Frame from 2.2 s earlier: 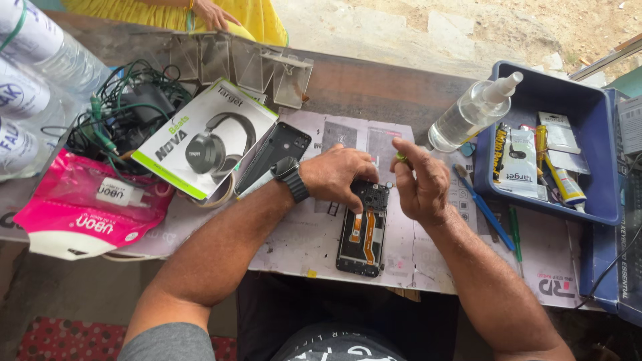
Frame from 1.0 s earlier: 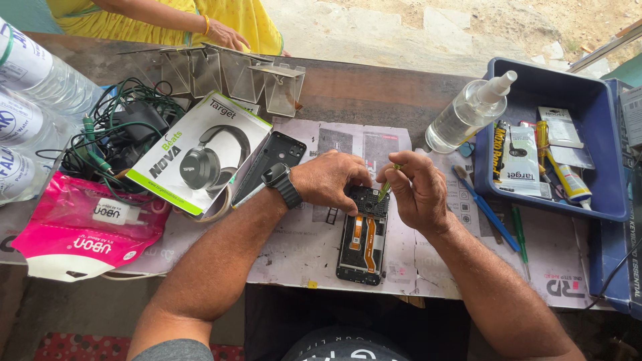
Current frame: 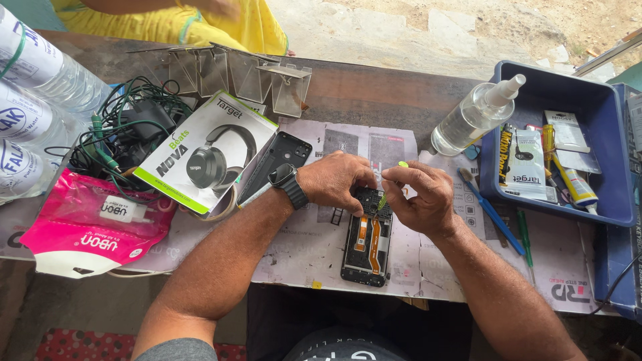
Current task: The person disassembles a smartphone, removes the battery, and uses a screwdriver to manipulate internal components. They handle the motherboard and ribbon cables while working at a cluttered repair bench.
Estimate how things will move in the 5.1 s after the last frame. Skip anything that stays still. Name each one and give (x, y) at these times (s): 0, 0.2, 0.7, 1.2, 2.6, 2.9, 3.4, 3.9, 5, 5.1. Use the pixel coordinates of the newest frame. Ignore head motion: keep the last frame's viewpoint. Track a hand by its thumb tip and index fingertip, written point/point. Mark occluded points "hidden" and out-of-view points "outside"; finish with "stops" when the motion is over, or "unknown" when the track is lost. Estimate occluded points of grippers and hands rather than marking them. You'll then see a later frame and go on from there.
right hand: (385, 178)/(388, 173) (386, 177)/(388, 173) (383, 178)/(385, 174) (383, 177)/(384, 173) (388, 177)/(394, 158) stops

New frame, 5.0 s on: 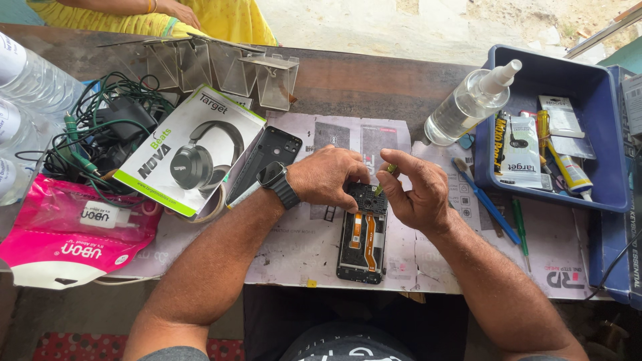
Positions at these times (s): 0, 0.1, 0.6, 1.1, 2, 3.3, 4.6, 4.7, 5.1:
right hand: (380, 173)/(385, 155) (380, 174)/(386, 154) (378, 174)/(383, 155) (379, 169)/(389, 149) (394, 173)/(408, 155) (374, 183)/(389, 170) (380, 188)/(388, 174) (381, 186)/(388, 174) (381, 188)/(382, 177)

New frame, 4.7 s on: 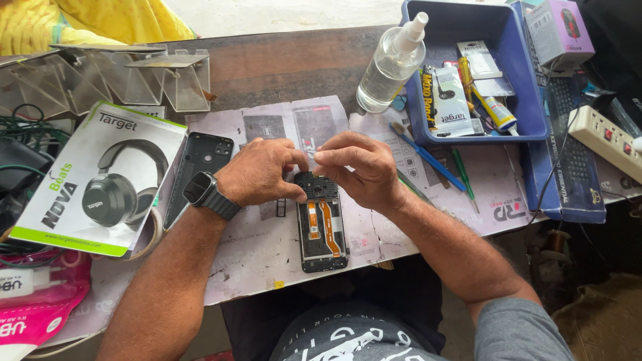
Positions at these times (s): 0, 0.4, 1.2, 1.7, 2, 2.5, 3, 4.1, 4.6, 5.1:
right hand: (317, 174)/(319, 161) (315, 177)/(312, 166) (314, 182)/(308, 168) (314, 181)/(307, 169) (313, 180)/(307, 168) (314, 182)/(310, 168) (315, 175)/(308, 161) stops

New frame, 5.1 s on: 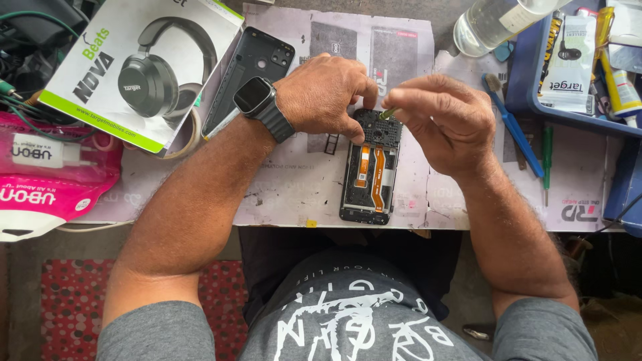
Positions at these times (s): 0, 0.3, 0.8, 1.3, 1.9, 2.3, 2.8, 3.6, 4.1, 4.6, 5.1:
yellow-green precision screwdriver: (389, 112) (388, 110) (385, 113) (386, 121) (385, 121) (390, 121) (390, 119) (391, 117) (394, 120) (399, 105) (407, 104)
right hand: (392, 113)/(392, 99) (394, 109)/(391, 95) (392, 113)/(392, 97) (387, 125)/(390, 105) (386, 131)/(386, 115) (385, 131)/(392, 109) (388, 126)/(391, 106) (391, 123)/(393, 107) (392, 117)/(397, 97) (401, 105)/(404, 83) (409, 104)/(418, 81)

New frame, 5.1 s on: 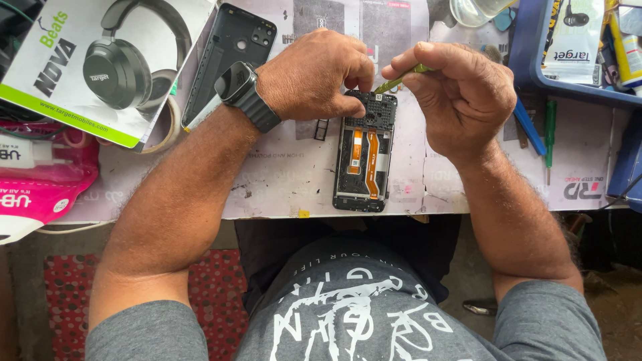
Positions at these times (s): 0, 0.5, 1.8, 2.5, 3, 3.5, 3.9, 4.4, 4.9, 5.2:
yellow-green precision screwdriver: (403, 77) (438, 45) (418, 107) (393, 107) (392, 108) (371, 117) (362, 119) (369, 120) (371, 113) (369, 118)
left hand: (361, 112)/(360, 92) (307, 44)/(300, 39) (354, 137)/(358, 100) (346, 125)/(359, 100) (352, 134)/(359, 100) (351, 146)/(356, 102) (357, 145)/(355, 107) (356, 144)/(355, 105) (357, 144)/(359, 102) (359, 146)/(362, 100)
right hand: (406, 77)/(415, 49) (460, 38)/(487, 6) (421, 106)/(447, 87) (396, 107)/(421, 88) (398, 108)/(419, 91) (375, 124)/(387, 102) (368, 113)/(370, 101) (371, 122)/(369, 98) (377, 112)/(374, 92) (378, 115)/(374, 93)

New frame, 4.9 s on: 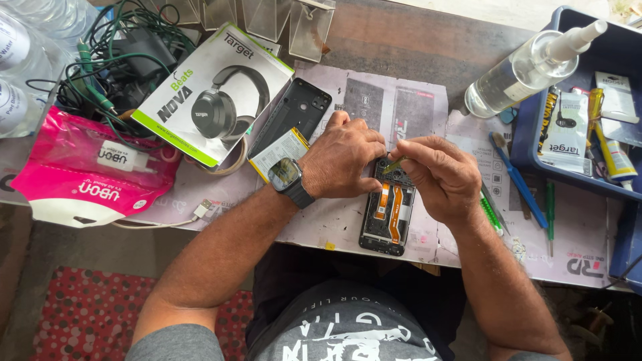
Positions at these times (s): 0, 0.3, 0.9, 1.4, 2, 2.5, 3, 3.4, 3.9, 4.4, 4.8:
yellow-green precision screwdriver: (394, 164) (392, 168) (395, 167) (395, 170) (394, 169) (394, 171) (398, 168) (397, 169) (408, 160) (426, 146) (420, 144)
left hand: (377, 191)/(383, 157) (379, 192)/(385, 156) (379, 194)/(379, 156) (379, 195)/(378, 157) (378, 195)/(376, 156) (378, 196)/(376, 158) (377, 196)/(375, 157) (377, 196)/(375, 158) (375, 190)/(381, 163) (351, 140)/(345, 135) (289, 109)/(291, 107)
right hand: (399, 165)/(398, 149) (399, 167)/(398, 150) (399, 168)/(400, 153) (400, 171)/(400, 159) (399, 170)/(400, 156) (400, 173)/(402, 158) (400, 170)/(401, 156) (396, 173)/(402, 153) (411, 163)/(415, 142) (437, 149)/(452, 125) (427, 144)/(440, 126)

